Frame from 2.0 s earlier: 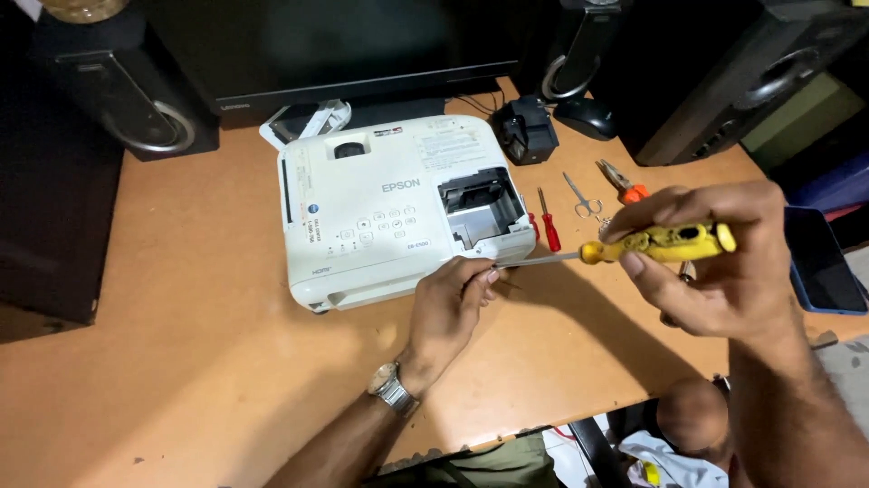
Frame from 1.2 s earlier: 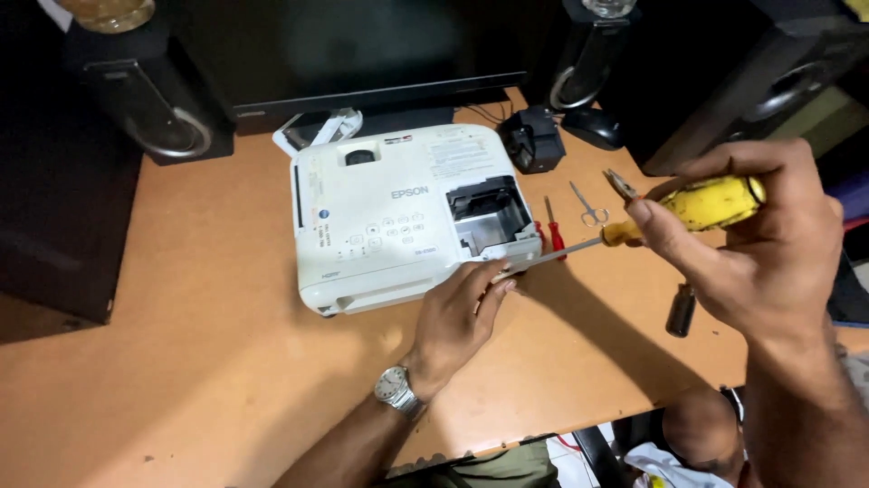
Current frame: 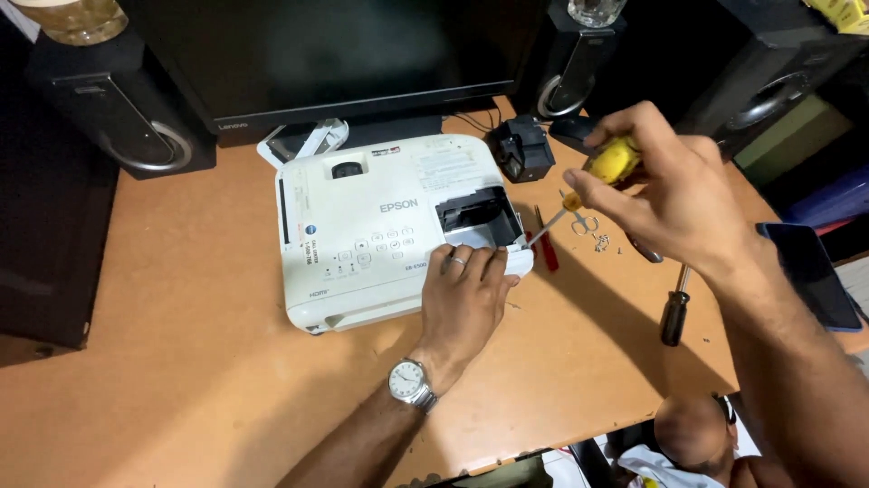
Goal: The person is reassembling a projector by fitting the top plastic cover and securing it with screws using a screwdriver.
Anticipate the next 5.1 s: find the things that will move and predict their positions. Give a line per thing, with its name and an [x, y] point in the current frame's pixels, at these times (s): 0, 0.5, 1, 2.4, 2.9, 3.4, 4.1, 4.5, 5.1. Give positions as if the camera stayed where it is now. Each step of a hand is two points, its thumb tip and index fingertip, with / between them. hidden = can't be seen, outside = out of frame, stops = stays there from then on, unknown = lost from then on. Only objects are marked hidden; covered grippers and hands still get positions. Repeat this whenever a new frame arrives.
yellow-handled screwdriver: [587, 186] [550, 176] [577, 188] [571, 184] [566, 186] [561, 188] [605, 261] [583, 267] [575, 264]
left hand: [516, 271]/[501, 253] [513, 272]/[500, 253] [517, 274]/[501, 253] [514, 273]/[497, 251] [513, 274]/[498, 250] [513, 275]/[498, 249] [363, 323]/[310, 241] [356, 340]/[297, 237] [334, 331]/[293, 243]
right hand: [572, 183]/[599, 145] [548, 170]/[576, 130] [563, 179]/[624, 151] [565, 174]/[587, 161] [573, 184]/[582, 146] [556, 196]/[591, 162] [611, 289]/[614, 263] [585, 297]/[588, 273] [578, 303]/[578, 277]

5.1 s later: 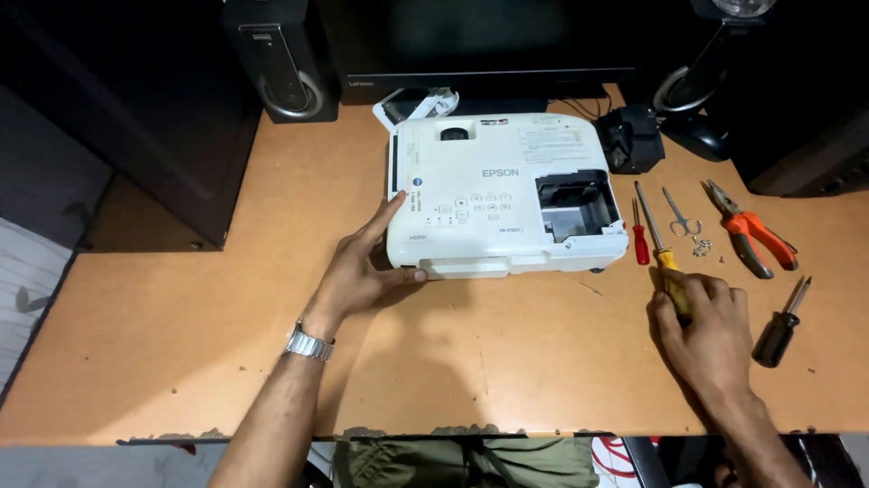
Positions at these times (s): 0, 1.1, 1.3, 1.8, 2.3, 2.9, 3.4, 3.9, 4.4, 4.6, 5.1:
white Epson projector: [501, 194] [503, 175] [501, 177] [455, 188] stops
yellow-handled screwdriver: [667, 262] [691, 260] [696, 260] [696, 260] [696, 260] [696, 260] [681, 247] [678, 265] [669, 267] stops
orange-handled pliers: [745, 226] [745, 226] [745, 226] [745, 226] [745, 226] [745, 226] [745, 226] [745, 226] [745, 226] [742, 219] [784, 213]
left hand: [423, 276]/[401, 191] [414, 222]/[382, 167] [410, 222]/[380, 169] [362, 231]/[344, 175] [371, 226]/[353, 174] [386, 216]/[364, 177] stops
right hand: [664, 300]/[668, 275] [600, 223]/[630, 187] [603, 221]/[632, 185] [557, 265]/[589, 207] [557, 288]/[585, 226] [592, 258]/[597, 221] [688, 257]/[679, 247] [685, 273]/[688, 265] [683, 266]/[691, 261] [744, 233]/[752, 234] [820, 208]/[802, 216]

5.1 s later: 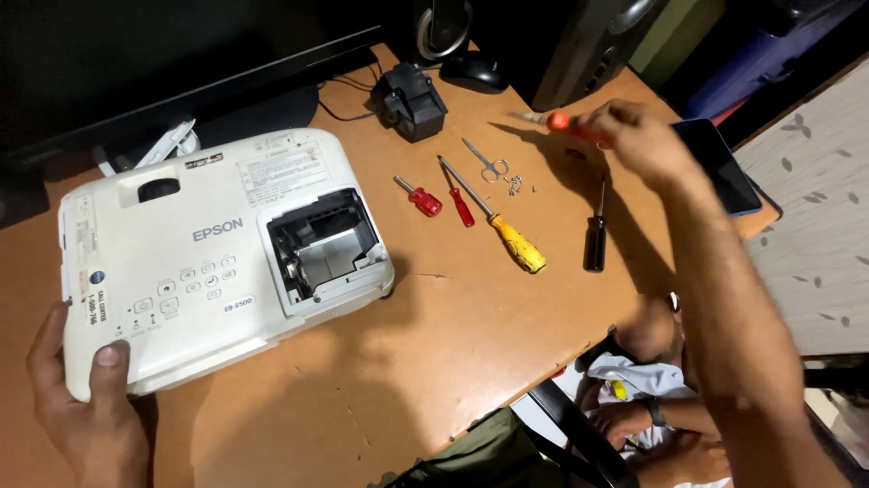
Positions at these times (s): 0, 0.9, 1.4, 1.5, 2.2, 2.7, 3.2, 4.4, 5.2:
white Epson projector: [221, 258] [220, 259] [221, 260] [222, 259] [224, 259] [224, 259] [221, 259] [207, 270] [203, 266]
orange-handled pliers: [570, 125] [577, 125] [542, 136] stops
black-handled screwdriver: [596, 228] [596, 228] [596, 228] [596, 228] [613, 217] [643, 166] [561, 182] [542, 209] [542, 209]
left hand: [113, 344]/[58, 310] [115, 343]/[61, 308] [116, 345]/[60, 310] [116, 344]/[60, 310] [123, 341]/[72, 299] [123, 344]/[88, 296] [116, 347]/[60, 312] outside/[26, 328] outside/[39, 329]
right hand: [590, 119]/[581, 130] [596, 124]/[595, 135] [540, 150]/[554, 149] [540, 156]/[554, 157] [610, 221]/[621, 224] [640, 178]/[640, 169] [561, 191]/[564, 182] [373, 248]/[381, 231] [314, 215]/[357, 206]

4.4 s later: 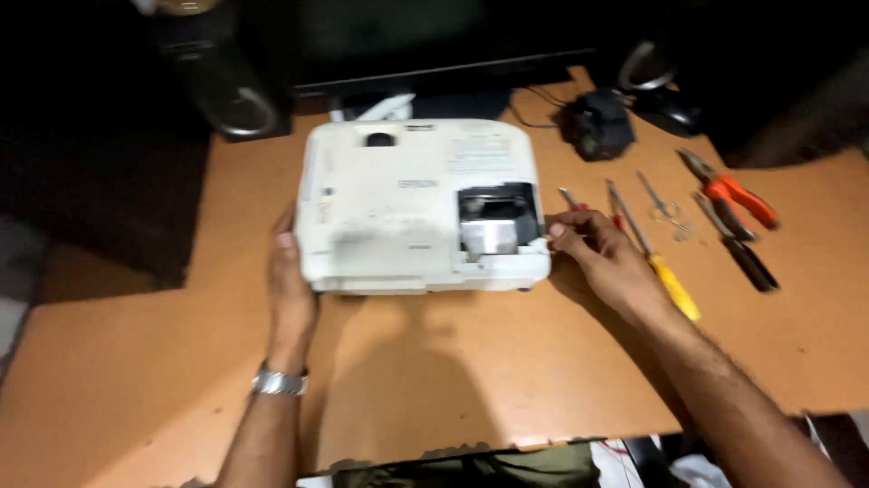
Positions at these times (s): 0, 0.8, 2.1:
black-handled screwdriver: [737, 248] [737, 248] [715, 205]
left hand: [281, 235]/[293, 204] [284, 227]/[301, 209] [307, 237]/[331, 211]
right hand: [552, 234]/[555, 224] [534, 187]/[550, 195] [713, 233]/[703, 232]

